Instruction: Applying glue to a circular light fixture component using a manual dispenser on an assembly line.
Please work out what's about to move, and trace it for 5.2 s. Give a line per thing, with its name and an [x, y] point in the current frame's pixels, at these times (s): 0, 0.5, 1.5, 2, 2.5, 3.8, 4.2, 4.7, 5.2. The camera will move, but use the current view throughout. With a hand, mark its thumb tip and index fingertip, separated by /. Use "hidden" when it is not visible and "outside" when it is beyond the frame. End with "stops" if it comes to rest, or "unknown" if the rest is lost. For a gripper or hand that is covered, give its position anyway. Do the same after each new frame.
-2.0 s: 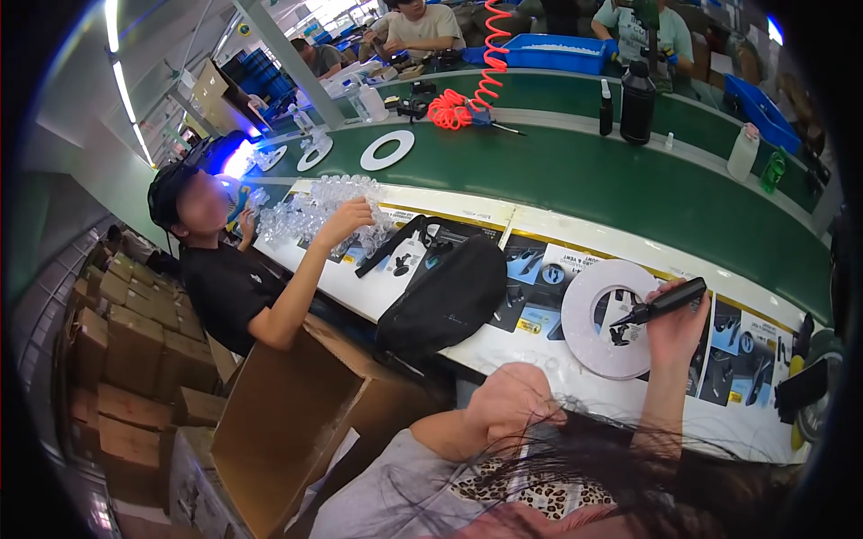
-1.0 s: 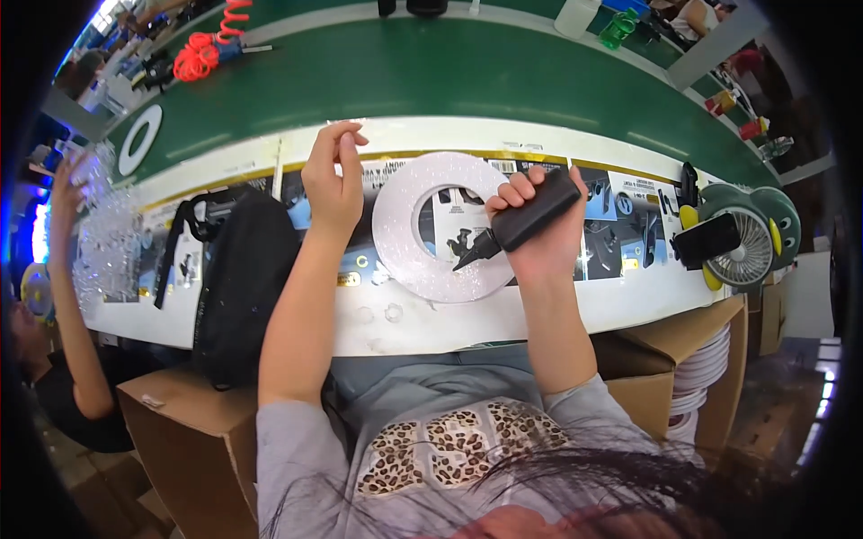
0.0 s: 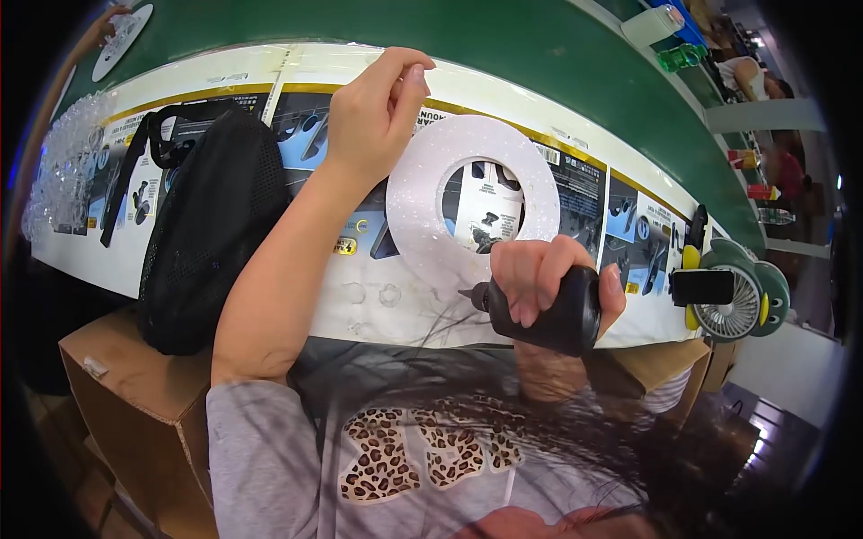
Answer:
black glue bottle: [541, 309] [540, 309] [506, 286] [488, 269] [491, 262] [513, 228] [553, 201] [609, 152] [615, 162]
white plastic ring: [475, 202] [475, 202] [475, 202] [475, 202] [475, 202] [475, 202] [475, 202] [475, 202] [493, 209]
right hand: [632, 267]/[552, 308] [633, 269]/[551, 309] [611, 238]/[530, 279] [580, 212]/[507, 258] [579, 198]/[509, 245] [595, 171]/[525, 206] [629, 164]/[586, 174] [657, 147]/[627, 139] [663, 160]/[642, 153]

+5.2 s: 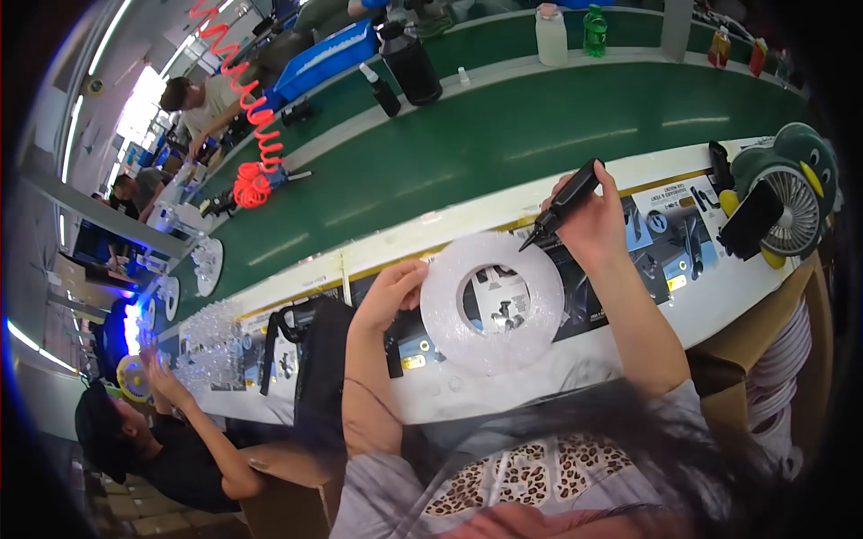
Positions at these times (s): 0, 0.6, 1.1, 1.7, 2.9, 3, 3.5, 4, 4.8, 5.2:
black glue bottle: [565, 202] [569, 196] [550, 201] [536, 211] [526, 216] [525, 217] [524, 216] [537, 206] [542, 201] [542, 201]
white plastic ring: [492, 299] [460, 231] [413, 169] stops
left hand: [425, 268]/[432, 278] [392, 251]/[405, 252] [379, 247]/[391, 237] [381, 245]/[396, 238] unknown
right hand: [600, 164]/[578, 177] [605, 161]/[584, 173] [577, 169]/[557, 169] [522, 218]/[531, 188] unknown

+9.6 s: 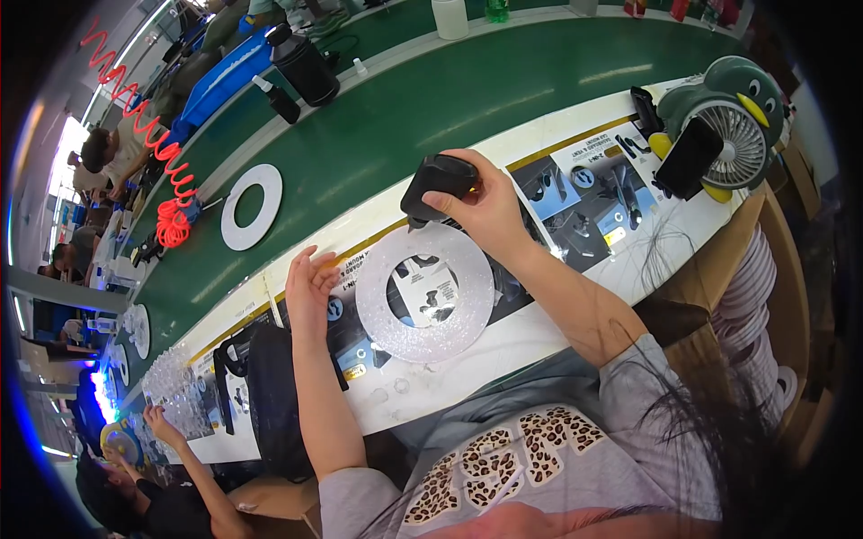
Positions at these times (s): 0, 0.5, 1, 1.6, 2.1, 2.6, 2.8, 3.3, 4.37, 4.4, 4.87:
black glue bottle: [437, 187] [427, 206] [427, 207] [428, 206] [428, 208] [429, 200] [432, 194] [434, 213] [408, 238] [409, 237] [429, 219]
right hand: [425, 199]/[436, 163] [415, 220]/[420, 181] [415, 224]/[418, 184] [414, 220]/[419, 181] [414, 223]/[419, 182] [414, 216]/[420, 177] [419, 207]/[428, 170] [421, 210]/[435, 181] [410, 250]/[417, 210] [411, 249]/[418, 209] [426, 209]/[454, 195]

